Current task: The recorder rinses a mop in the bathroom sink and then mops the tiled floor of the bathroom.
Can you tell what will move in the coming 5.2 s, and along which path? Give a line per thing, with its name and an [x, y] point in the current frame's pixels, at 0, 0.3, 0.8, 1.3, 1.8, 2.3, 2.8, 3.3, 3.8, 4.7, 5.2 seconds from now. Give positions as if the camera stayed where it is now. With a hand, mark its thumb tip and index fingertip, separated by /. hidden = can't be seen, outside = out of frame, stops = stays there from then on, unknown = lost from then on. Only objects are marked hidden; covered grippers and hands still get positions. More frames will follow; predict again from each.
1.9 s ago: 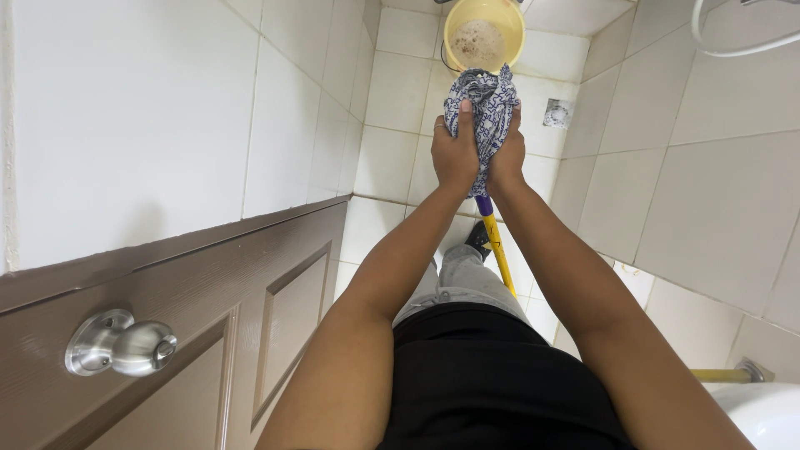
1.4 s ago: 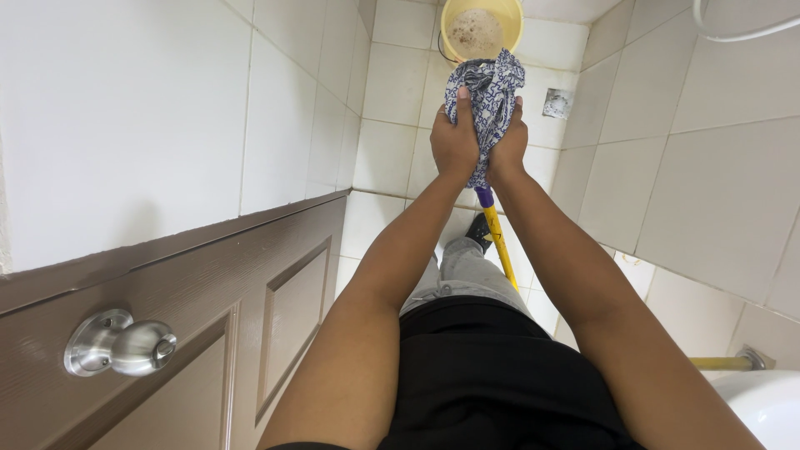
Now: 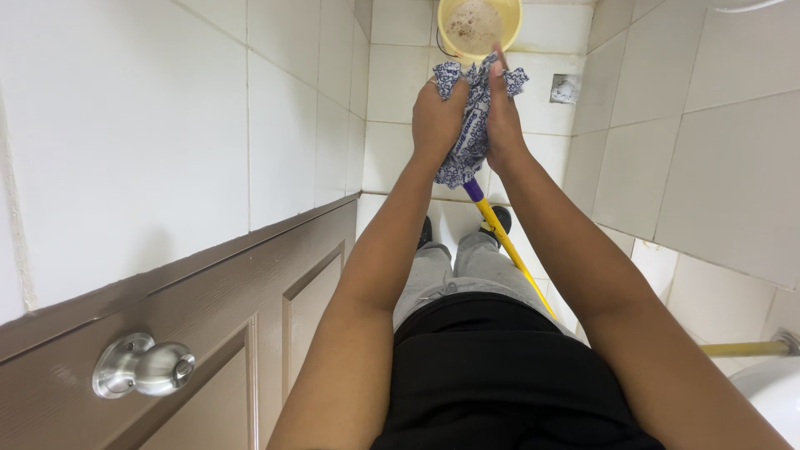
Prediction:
mop with yellow handle and blue-white cloth head: [474, 190] [475, 198] [474, 198] [468, 193] [473, 197] [484, 197] [491, 198] [497, 199] [493, 183] [500, 161] [502, 147]
left hand: [464, 79]/[456, 88] [456, 90]/[453, 107] [445, 87]/[449, 107] [438, 91]/[435, 70] [462, 89]/[448, 93] [425, 87]/[432, 95] [484, 133]/[434, 116] [477, 123]/[448, 124] [467, 99]/[444, 103] [452, 84]/[438, 97] [460, 76]/[447, 81]
right hand: [497, 66]/[478, 61] [481, 82]/[472, 95] [484, 70]/[478, 73] [475, 77]/[446, 77] [461, 72]/[460, 99] [506, 109]/[470, 117] [509, 103]/[484, 123] [515, 105]/[490, 128] [518, 88]/[486, 94] [494, 195]/[501, 195] [496, 182]/[501, 190]

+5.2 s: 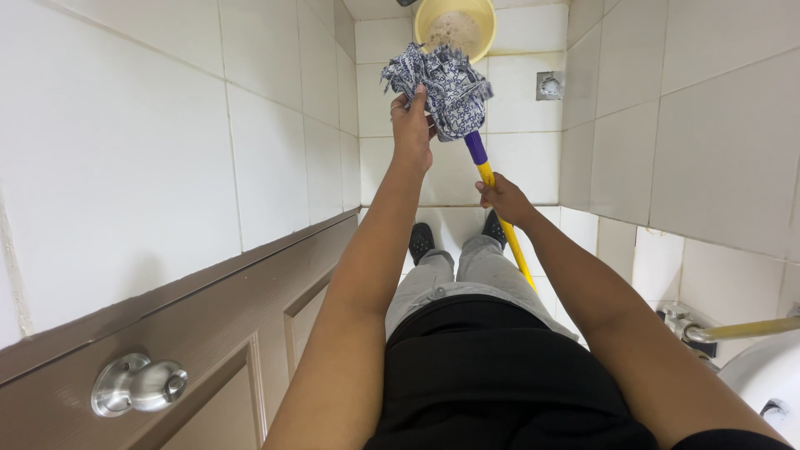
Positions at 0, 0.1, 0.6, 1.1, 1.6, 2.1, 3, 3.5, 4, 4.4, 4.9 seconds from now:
mop with yellow handle and blue-white cloth head: [476, 149] [478, 151] [533, 141] [606, 100] [596, 69] [603, 55] [604, 47] [596, 32] [607, 56] [605, 60] [587, 69]
left hand: [423, 87]/[415, 92] [430, 82]/[419, 92] [526, 66]/[502, 63] [608, 12]/[589, 8] outside outside outside outside outside outside outside
right hand: [477, 184]/[483, 191] [480, 184]/[486, 190] [523, 177]/[526, 179] [597, 126]/[612, 111] outside outside [631, 13]/outside outside outside outside outside

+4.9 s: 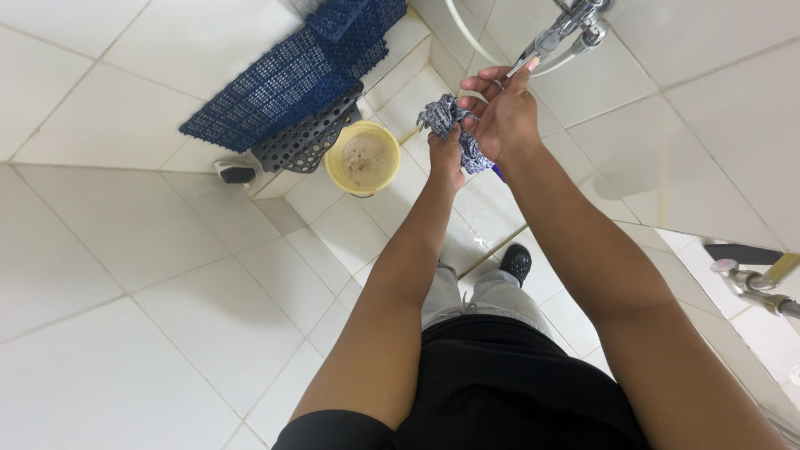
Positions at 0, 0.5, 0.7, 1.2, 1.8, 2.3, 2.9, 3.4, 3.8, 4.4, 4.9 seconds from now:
mop with yellow handle and blue-white cloth head: [498, 171] [495, 206] [494, 221] [487, 221] [502, 214] [498, 208] [500, 216] [495, 215] [494, 213] [495, 209] [508, 215]
left hand: [457, 124]/[451, 122] [444, 145]/[446, 147] [444, 153]/[451, 155] [471, 178]/[422, 136] [506, 168]/[479, 126] [499, 159]/[472, 128] [499, 171]/[473, 138] [507, 160]/[478, 109] [489, 146]/[468, 137] [483, 142]/[467, 134] [500, 148]/[485, 139]
right hand: [535, 59]/[488, 78] [497, 138]/[492, 142] [482, 135]/[506, 132] [477, 138]/[469, 139] [493, 108]/[489, 111] [492, 109]/[502, 102] [503, 109]/[478, 123] [490, 113]/[487, 117] [480, 114]/[482, 122] [528, 108]/[501, 111] [512, 133]/[483, 136]

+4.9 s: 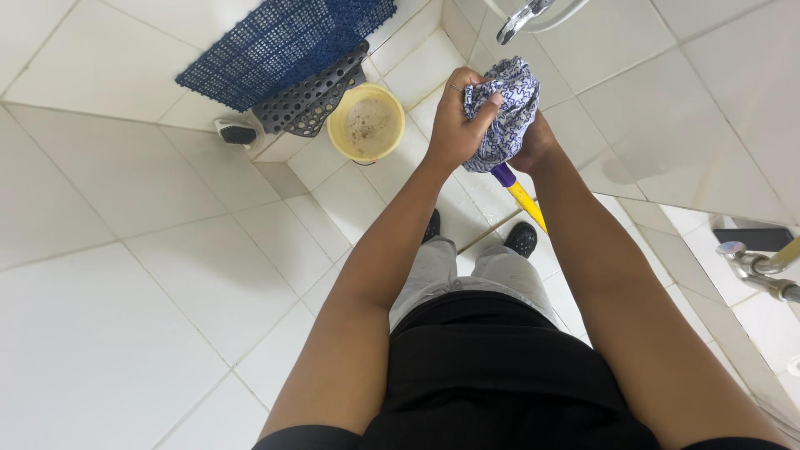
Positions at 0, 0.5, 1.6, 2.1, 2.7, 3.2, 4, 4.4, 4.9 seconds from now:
mop with yellow handle and blue-white cloth head: [504, 175] [501, 179] [498, 179] [493, 181] [495, 177] [498, 172] [488, 162] [494, 158] [524, 174]
left hand: [498, 98]/[482, 88] [496, 105]/[482, 93] [487, 103]/[479, 84] [476, 101]/[466, 91] [477, 95]/[470, 92] [490, 95]/[479, 79] [452, 82]/[439, 90] [462, 64]/[447, 77] [482, 109]/[467, 108]
right hand: [515, 88]/[484, 91] [511, 88]/[488, 88] [521, 66]/[509, 82] [510, 67]/[498, 87] [511, 61]/[501, 83] [535, 63]/[511, 74] [518, 188]/[512, 186] [512, 209]/[517, 198] [537, 214]/[540, 207]

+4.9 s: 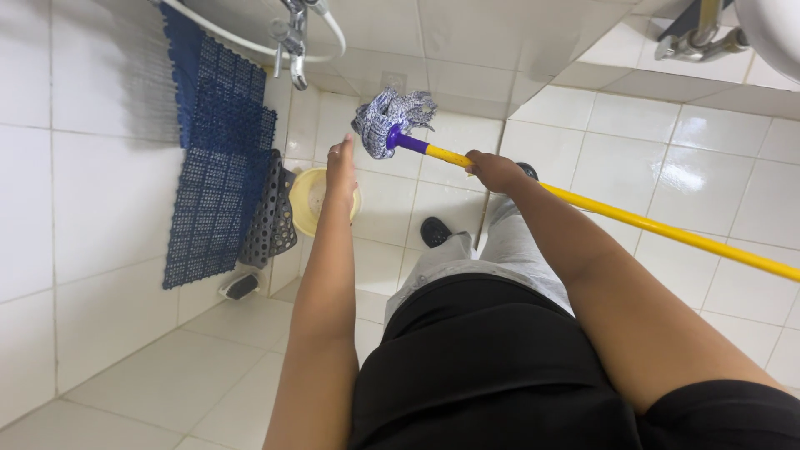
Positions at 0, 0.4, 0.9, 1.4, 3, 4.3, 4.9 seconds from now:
mop with yellow handle and blue-white cloth head: [431, 150] [517, 179] [534, 193] [538, 189] [692, 204] outside outside
left hand: [351, 138]/[349, 144] [486, 145]/[477, 123] [534, 182]/[530, 160] [548, 201]/[528, 194] [669, 231]/[676, 193] [793, 301]/outside outside
right hand: [466, 169]/[467, 161] [458, 174]/[462, 167] [434, 184]/[430, 177] [452, 207]/[446, 197] outside outside outside

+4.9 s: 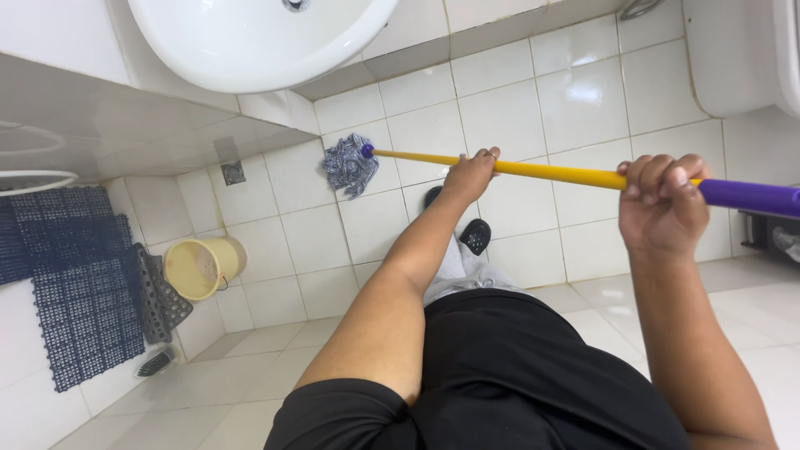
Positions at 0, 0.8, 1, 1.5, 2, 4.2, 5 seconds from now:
mop with yellow handle and blue-white cloth head: [500, 166] [515, 92] [560, 96] [762, 126] [710, 134] [608, 154] [692, 157]
left hand: [499, 173]/[495, 158] [530, 111]/[532, 97] [544, 114]/[542, 99] outside [753, 164]/[759, 146] [657, 148]/[659, 133] [651, 161]/[647, 147]
right hand: [678, 172]/[668, 201] [744, 87]/[727, 123] [783, 72]/[767, 111] unknown

